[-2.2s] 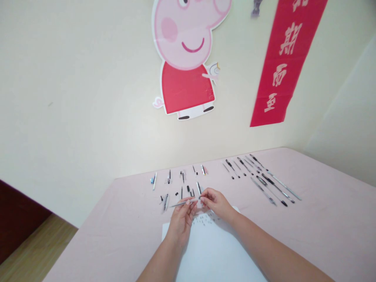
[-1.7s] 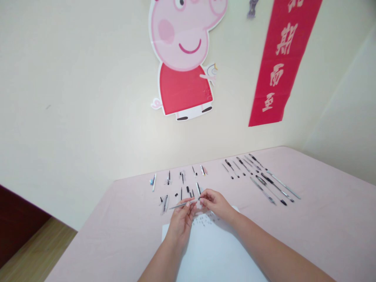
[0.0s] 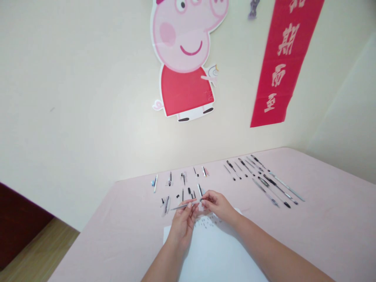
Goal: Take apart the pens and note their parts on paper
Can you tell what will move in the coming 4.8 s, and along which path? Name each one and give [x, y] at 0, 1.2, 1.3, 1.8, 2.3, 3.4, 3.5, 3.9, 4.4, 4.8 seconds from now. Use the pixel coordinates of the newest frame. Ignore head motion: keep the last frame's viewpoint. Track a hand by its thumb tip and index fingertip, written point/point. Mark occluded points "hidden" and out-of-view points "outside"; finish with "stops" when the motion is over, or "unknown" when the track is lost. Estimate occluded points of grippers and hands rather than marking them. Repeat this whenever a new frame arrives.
right hand: [200, 202]/[203, 202] [202, 204]/[200, 204] [202, 204]/[200, 203] [201, 203]/[198, 202] [201, 203]/[199, 203] [200, 201]/[203, 206] [201, 201]/[205, 208] [203, 197]/[205, 208] [202, 198]/[207, 210] [201, 200]/[204, 206]

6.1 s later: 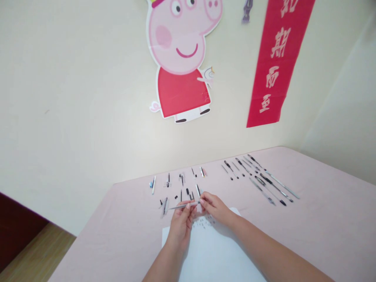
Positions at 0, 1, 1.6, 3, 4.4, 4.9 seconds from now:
clear pen with black end: [186, 205] [186, 206] [186, 205] [187, 206] [210, 197] [225, 200]
white paper with handwritten notes: [211, 251] [211, 251] [211, 251] [211, 251] [216, 264] [219, 265]
left hand: [191, 204]/[189, 202] [191, 204]/[190, 202] [192, 204]/[190, 202] [192, 205]/[192, 203] [182, 236]/[182, 224] [184, 241]/[185, 225]
right hand: [199, 200]/[201, 206] [200, 198]/[203, 207] [200, 199]/[203, 208] [200, 198]/[204, 209] [205, 200]/[198, 193] [218, 196]/[213, 194]

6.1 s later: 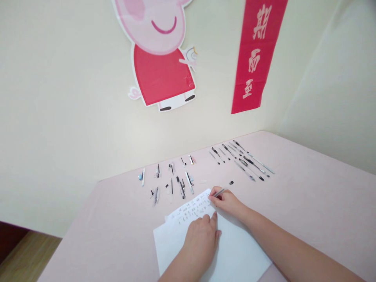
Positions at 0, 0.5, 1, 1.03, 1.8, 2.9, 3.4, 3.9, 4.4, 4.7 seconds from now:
left hand: [219, 231]/[219, 214] [218, 226]/[215, 211] [216, 225]/[213, 209] stops
right hand: [210, 198]/[211, 200] [215, 203]/[214, 204] stops

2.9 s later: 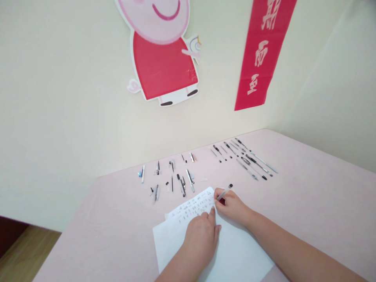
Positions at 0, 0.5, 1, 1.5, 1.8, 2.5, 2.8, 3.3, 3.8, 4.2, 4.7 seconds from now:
clear pen with black end: [223, 193] [227, 191] [226, 192] [226, 192] [225, 193] [225, 194] [225, 193] [227, 191] [232, 197] [225, 192] [210, 181]
left hand: [217, 225]/[214, 208] [218, 225]/[215, 207] [218, 225]/[215, 208] [218, 224]/[215, 207] [218, 224]/[215, 207] [219, 224]/[216, 207] [218, 223]/[216, 206] [218, 223]/[216, 207] [213, 218]/[215, 212] [205, 213]/[210, 216] [204, 211]/[209, 212]
right hand: [218, 202]/[217, 204] [219, 199]/[217, 200] [220, 202]/[218, 203] [219, 202]/[218, 202] [219, 202]/[218, 203] [219, 202]/[217, 203] [219, 203]/[218, 203] [220, 200]/[218, 201] [217, 191]/[212, 190] [214, 188]/[210, 188] [209, 181]/[203, 175]

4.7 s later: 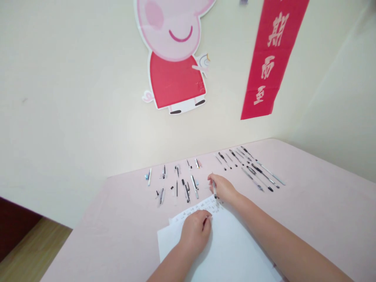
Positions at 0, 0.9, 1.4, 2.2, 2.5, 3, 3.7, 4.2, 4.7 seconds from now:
clear pen with black end: [214, 188] [206, 203] [211, 192] [204, 191] [204, 190] [204, 191] [205, 191] [219, 176] [215, 188]
left hand: [207, 218]/[213, 220] [195, 198]/[197, 195] unknown
right hand: [213, 188]/[208, 182] [196, 199]/[194, 195] [199, 190]/[194, 191] [194, 195]/[197, 195] [196, 192]/[197, 195] [198, 190]/[196, 196] [198, 192]/[196, 197] [209, 179]/[212, 180] [208, 195]/[203, 192]

